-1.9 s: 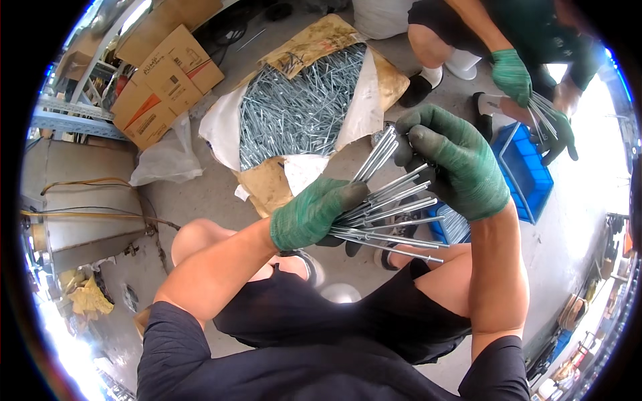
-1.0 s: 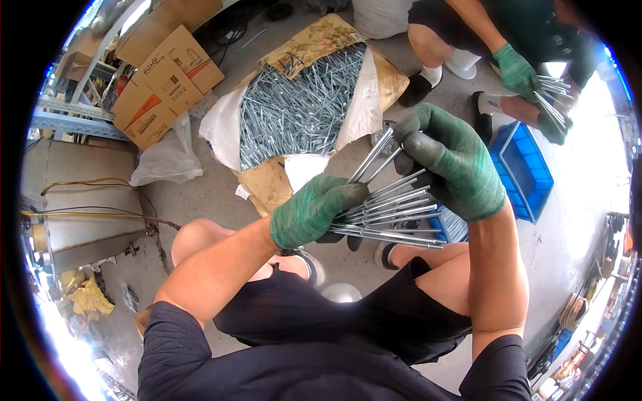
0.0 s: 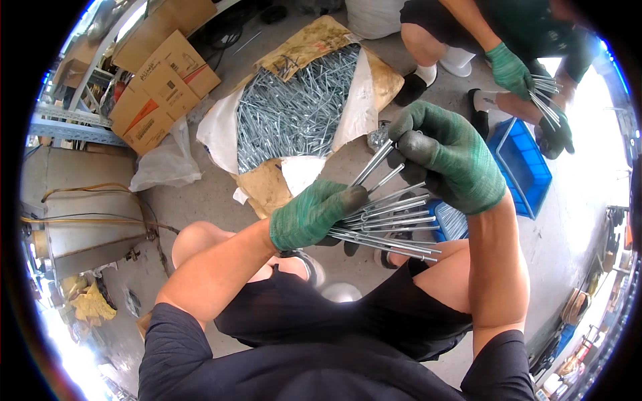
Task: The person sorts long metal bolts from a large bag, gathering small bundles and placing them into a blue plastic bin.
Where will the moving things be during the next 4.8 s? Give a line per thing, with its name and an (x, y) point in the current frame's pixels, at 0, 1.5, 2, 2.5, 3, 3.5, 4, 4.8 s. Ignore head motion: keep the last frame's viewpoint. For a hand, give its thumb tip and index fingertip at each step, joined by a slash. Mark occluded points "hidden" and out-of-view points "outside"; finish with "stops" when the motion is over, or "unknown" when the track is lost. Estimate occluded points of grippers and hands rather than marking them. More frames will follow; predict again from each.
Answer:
bundle of long metal bolts: (377, 213) (382, 215) (370, 209) (367, 207) (389, 201) (388, 215) (379, 221) (370, 201)
left hand: (365, 186)/(363, 231) (367, 184)/(365, 232) (353, 184)/(360, 219) (348, 203)/(355, 205) (376, 175)/(363, 220) (378, 191)/(364, 221) (368, 197)/(361, 220) (355, 184)/(348, 214)
right hand: (405, 139)/(389, 130) (406, 157)/(396, 160) (407, 142)/(389, 141) (406, 135)/(391, 135) (422, 132)/(403, 133) (413, 145)/(396, 147) (413, 139)/(389, 140) (377, 165)/(380, 160)

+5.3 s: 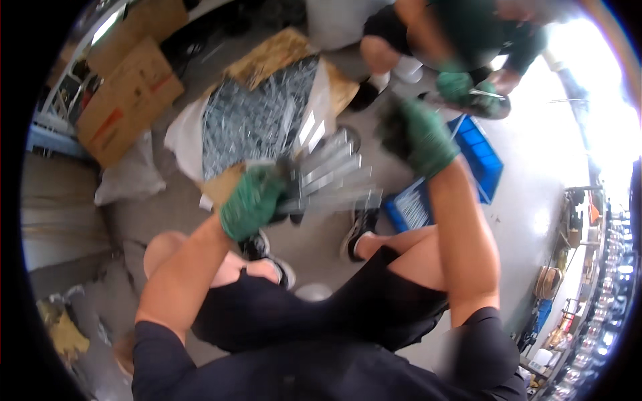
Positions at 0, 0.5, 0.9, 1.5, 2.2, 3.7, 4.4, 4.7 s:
bundle of long metal bolts: (321, 174) (269, 123) (281, 110) (284, 153) (351, 201) (363, 150) (401, 147) (387, 157)
left hand: (287, 169)/(297, 195) (250, 113)/(269, 146) (254, 100)/(281, 139) (252, 145)/(293, 168) (312, 220)/(348, 214) (317, 139)/(353, 127) (294, 132)/(339, 118) (275, 137)/(321, 113)
right hand: (389, 97)/(389, 118) (365, 141)/(359, 149) (355, 143)/(350, 137) (351, 151)/(338, 151) (351, 233)/(324, 207) (351, 149)/(347, 147) (400, 131)/(366, 99) (394, 149)/(359, 125)

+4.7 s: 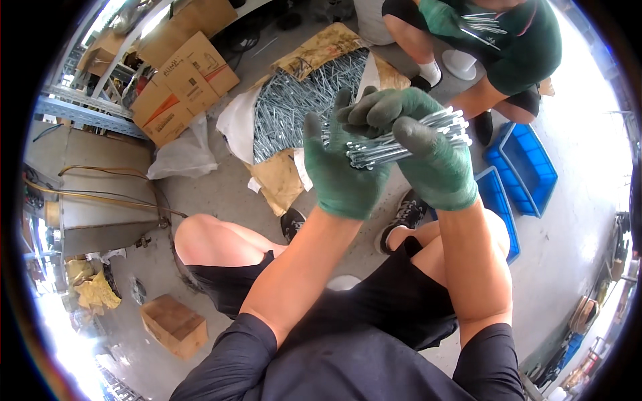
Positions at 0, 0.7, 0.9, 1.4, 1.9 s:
bundle of long metal bolts: (407, 139) (426, 134) (379, 112) (491, 237) (457, 247)
left hand: (300, 119)/(347, 96) (338, 119)/(382, 107) (356, 121)/(382, 106) (312, 121)/(339, 127) (318, 136)/(333, 144)
right hand: (402, 125)/(371, 103) (413, 98)/(406, 124) (357, 116)/(355, 111) (493, 222)/(490, 227) (453, 240)/(459, 248)

